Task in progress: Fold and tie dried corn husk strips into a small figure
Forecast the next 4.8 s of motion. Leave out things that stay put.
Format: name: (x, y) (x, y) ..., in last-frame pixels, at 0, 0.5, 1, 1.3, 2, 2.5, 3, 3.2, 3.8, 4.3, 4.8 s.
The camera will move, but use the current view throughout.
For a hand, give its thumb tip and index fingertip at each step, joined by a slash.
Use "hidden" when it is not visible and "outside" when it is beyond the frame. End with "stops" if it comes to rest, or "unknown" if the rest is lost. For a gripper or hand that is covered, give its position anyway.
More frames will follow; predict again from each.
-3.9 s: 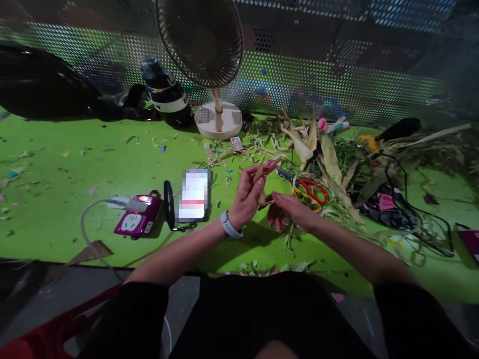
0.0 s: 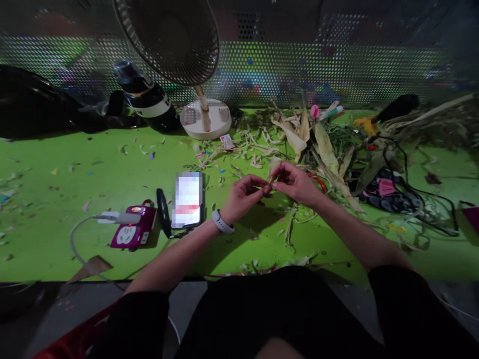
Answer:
red and yellow scissors: (308, 182) (308, 182) (308, 182) (308, 182) (308, 182) (308, 182) (291, 178) stops
folded corn husk piece: (272, 174) (271, 173) (270, 174) (269, 177) (270, 177) (274, 177) (257, 170) (255, 167) (248, 163) (256, 171) (253, 166)
thin corn husk strip: hidden hidden hidden hidden hidden hidden hidden hidden hidden (310, 190) (323, 210)
left hand: (272, 190)/(265, 185) (272, 191)/(268, 190) (270, 194)/(268, 191) (267, 196)/(265, 193) (274, 192)/(266, 190) (268, 190)/(266, 192) (251, 177)/(251, 184) (251, 175)/(250, 181) (244, 171)/(244, 177) (255, 178)/(253, 185) (251, 174)/(251, 180)
right hand: (271, 186)/(273, 178) (270, 185)/(273, 181) (270, 180)/(276, 180) (270, 183)/(273, 183) (268, 180)/(276, 172) (278, 164)/(280, 172) (300, 193)/(300, 181) (301, 192)/(303, 180) (291, 191)/(298, 175) (288, 189)/(298, 181) (288, 189)/(298, 175)

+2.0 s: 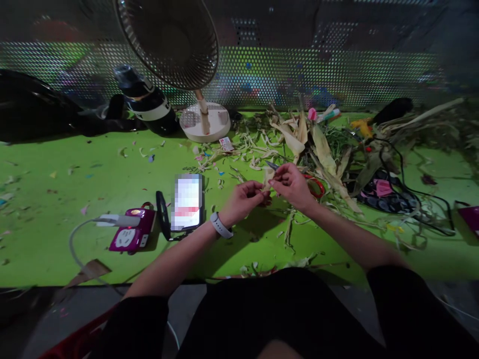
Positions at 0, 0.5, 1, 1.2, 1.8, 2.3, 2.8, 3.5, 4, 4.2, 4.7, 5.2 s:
red and yellow scissors: (307, 183) (307, 183) (290, 180) (292, 181) (289, 182) (290, 183) (289, 182) (291, 180) (294, 179) (299, 176) stops
folded corn husk piece: (269, 178) (273, 179) (256, 172) (254, 169) (248, 165) (255, 173) (253, 168) (254, 168) (252, 166) (256, 169) (262, 170) (260, 172)
thin corn husk strip: hidden hidden hidden hidden hidden (309, 192) (322, 211) (334, 206) (340, 204) (320, 218) (263, 191) (268, 192)
left hand: (273, 194)/(266, 191) (267, 192)/(265, 193) (251, 179)/(250, 185) (250, 177)/(249, 183) (243, 173)/(243, 179) (254, 180)/(253, 186) (250, 176)/(250, 182) (253, 178)/(252, 183) (255, 175)/(252, 179) (260, 177)/(256, 182) (264, 183)/(261, 188) (266, 183)/(261, 189)
right hand: (268, 182)/(275, 174) (277, 166)/(279, 174) (299, 194)/(299, 183) (300, 194)/(301, 181) (290, 192)/(297, 177) (287, 191)/(297, 182) (287, 191)/(296, 177) (287, 188)/(298, 182) (306, 176)/(303, 171) (278, 190)/(270, 185) (268, 196)/(260, 196) (274, 197)/(268, 199)

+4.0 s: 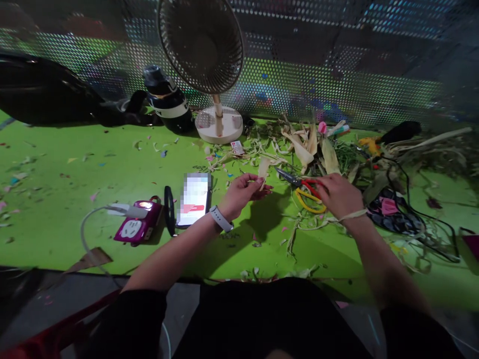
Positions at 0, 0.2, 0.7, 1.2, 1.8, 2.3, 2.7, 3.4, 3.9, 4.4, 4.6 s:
folded corn husk piece: (263, 171) (267, 174) (273, 176) (271, 177) (271, 189) (277, 193) (275, 188) (277, 189) (272, 181) stops
thin corn husk strip: (346, 217) (327, 228) (273, 197) (277, 198) (276, 192) hidden hidden (283, 194) (276, 198) (276, 191) (276, 193)
left hand: (266, 179)/(262, 183) (271, 183)/(266, 187) (275, 188)/(270, 193) (277, 189)/(271, 194) (271, 184)/(269, 187) (273, 196)/(276, 197) (273, 191)/(274, 187) (275, 185)/(279, 207) (279, 194)/(272, 201) (277, 189)/(275, 193) (276, 195)/(275, 193)
right hand: (314, 186)/(311, 181) (286, 197)/(278, 191) (276, 201)/(268, 201) (283, 203)/(277, 205) (282, 195)/(279, 194) (283, 192)/(280, 193) (287, 188)/(286, 190) (286, 197)/(281, 195) (281, 206)/(275, 207) (277, 195)/(277, 196) (276, 195)/(279, 193)

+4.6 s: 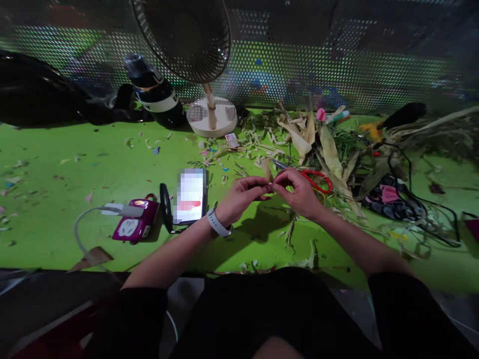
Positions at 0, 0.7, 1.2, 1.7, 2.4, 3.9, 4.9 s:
right hand: (271, 188)/(275, 185) (276, 181)/(278, 174) (274, 185)/(274, 186) (271, 190)/(271, 188) (271, 195)/(272, 192) (274, 191)/(280, 185) (277, 188)/(275, 184)

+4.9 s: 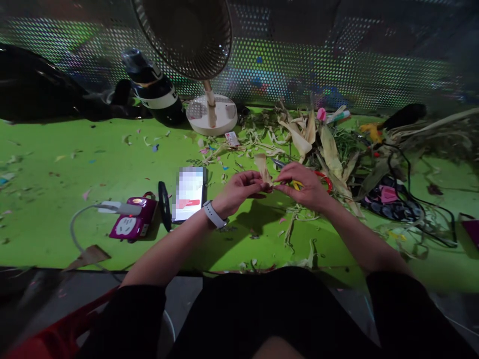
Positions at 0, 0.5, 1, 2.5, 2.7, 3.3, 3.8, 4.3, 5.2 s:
left hand: (268, 186)/(263, 181) (269, 191)/(265, 185) (270, 190)/(268, 190) (272, 186)/(270, 185) (274, 190)/(270, 186) (277, 191)/(273, 188) (275, 188)/(272, 188) stops
right hand: (277, 188)/(275, 184) (278, 194)/(272, 194) (280, 194)/(273, 193) (277, 185)/(276, 184) (276, 185)/(277, 176) (277, 186)/(274, 175) (277, 185)/(274, 174) (278, 187)/(271, 186) (275, 189)/(273, 191)

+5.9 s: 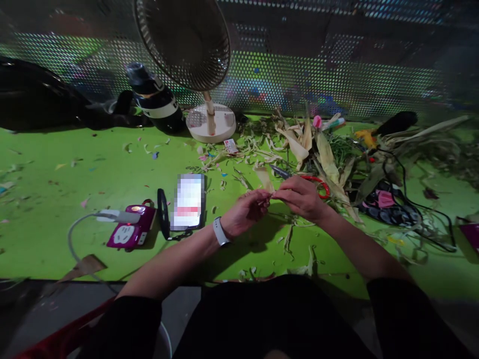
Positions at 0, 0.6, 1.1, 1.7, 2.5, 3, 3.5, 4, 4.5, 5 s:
right hand: (279, 197)/(271, 200) (273, 192)/(276, 184) (276, 193)/(275, 186) (273, 195)/(271, 192) (275, 198)/(273, 197) (274, 194)/(275, 195) (274, 188)/(276, 188) (276, 194)/(269, 193) (270, 197)/(269, 198) (272, 197)/(275, 199)

